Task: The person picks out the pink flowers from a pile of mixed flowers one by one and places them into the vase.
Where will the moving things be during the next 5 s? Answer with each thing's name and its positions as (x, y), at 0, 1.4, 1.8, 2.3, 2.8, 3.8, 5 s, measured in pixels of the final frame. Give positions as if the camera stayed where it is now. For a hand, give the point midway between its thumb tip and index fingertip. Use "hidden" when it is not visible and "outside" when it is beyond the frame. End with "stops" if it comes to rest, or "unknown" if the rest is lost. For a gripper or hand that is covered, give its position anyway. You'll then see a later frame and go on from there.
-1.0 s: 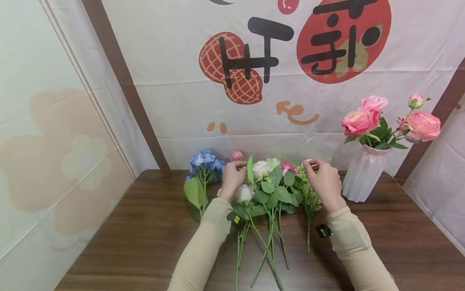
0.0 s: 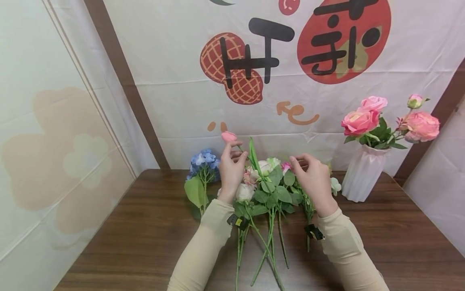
pink tulip: (231, 139) (235, 133) (237, 136) (239, 137) (267, 125) (282, 112) (339, 73)
left hand: (236, 147) (243, 147) (246, 148) (248, 149) (232, 150) (199, 164) (182, 171)
right hand: (281, 159) (258, 162) (258, 164) (262, 165) (289, 154) (314, 132) (352, 111)

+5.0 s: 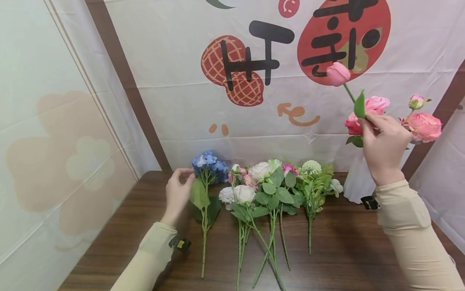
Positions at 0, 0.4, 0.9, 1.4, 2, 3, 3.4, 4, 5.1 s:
pink tulip: (339, 75) (370, 72) (387, 81) (392, 92) (409, 94) (406, 108) (403, 113) (395, 117) (404, 112)
left hand: (184, 173) (181, 174) (172, 179) (165, 182) (159, 185) (155, 188) unknown
right hand: (353, 112) (367, 116) (377, 123) (379, 130) (384, 128) (388, 119) (385, 123) (380, 127) (393, 121)

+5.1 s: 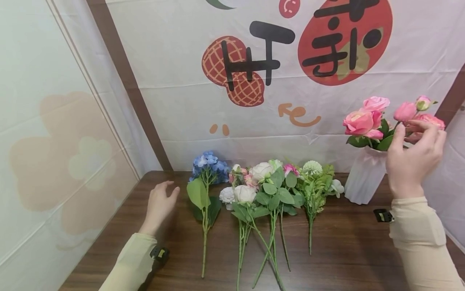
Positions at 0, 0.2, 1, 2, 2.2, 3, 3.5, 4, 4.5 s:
small white flower stem with a bud: (227, 196) (227, 196) (227, 196) (227, 196) (227, 196) (229, 194) (222, 197) (216, 196) (216, 196)
left hand: (166, 185) (173, 182) (200, 174) (223, 174) (224, 180) (228, 180) (220, 182) (229, 180) (236, 192)
right hand: (395, 121) (383, 123) (328, 144) (302, 160) stops

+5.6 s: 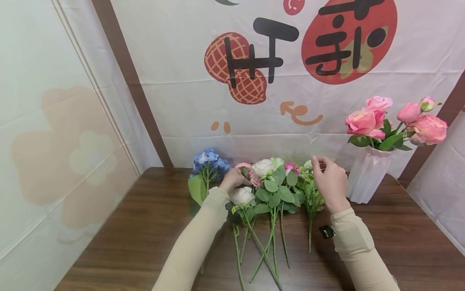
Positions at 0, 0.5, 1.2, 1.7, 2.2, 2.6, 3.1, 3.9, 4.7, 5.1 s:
pink peony stem with two blooms and a bud: (249, 175) (247, 171) (244, 157) (240, 151) (237, 146) (236, 145) (232, 141) (232, 138) (252, 146) (254, 147)
left hand: (238, 181) (236, 177) (232, 163) (228, 156) (226, 151) (225, 148) (222, 143) (223, 140) (243, 151) (246, 148)
right hand: (304, 160) (305, 159) (304, 160) (301, 160) (295, 161) (292, 156) (282, 153) (267, 153) (260, 164) (264, 165)

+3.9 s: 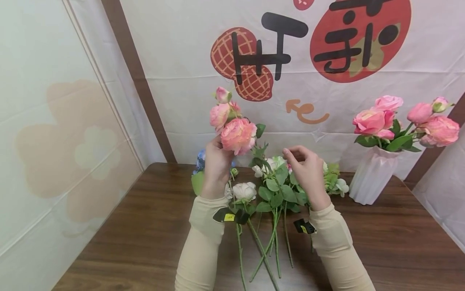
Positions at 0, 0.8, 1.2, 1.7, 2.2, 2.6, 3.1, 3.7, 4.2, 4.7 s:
pink peony stem with two blooms and a bud: (238, 136) (258, 144) (260, 145) (265, 142) (271, 137) (284, 132) (303, 125) (309, 122) (319, 114) (333, 106)
left hand: (229, 137) (249, 149) (252, 146) (261, 146) (253, 149) (236, 151) (224, 160) (215, 164) (204, 164) (192, 164)
right hand: (273, 151) (266, 162) (269, 163) (275, 159) (282, 156) (292, 151) (309, 145) (318, 137) (329, 130) (344, 123)

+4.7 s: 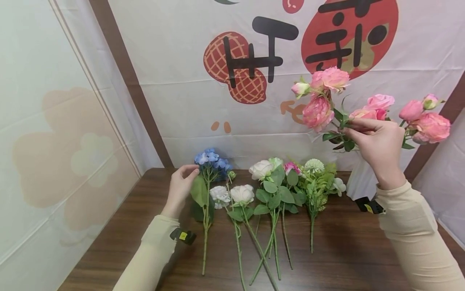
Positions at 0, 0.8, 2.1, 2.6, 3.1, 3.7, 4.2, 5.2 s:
pink peony stem with two blooms and a bud: (325, 107) (358, 78) (396, 58) (408, 56) (402, 75) (404, 81) (402, 86) (400, 98)
left hand: (189, 168) (170, 173) (169, 175) (166, 179) (168, 181) (165, 183) (163, 185) (158, 186)
right hand: (336, 123) (363, 100) (386, 87) (391, 89) (389, 101) (389, 108) (387, 111) (387, 120)

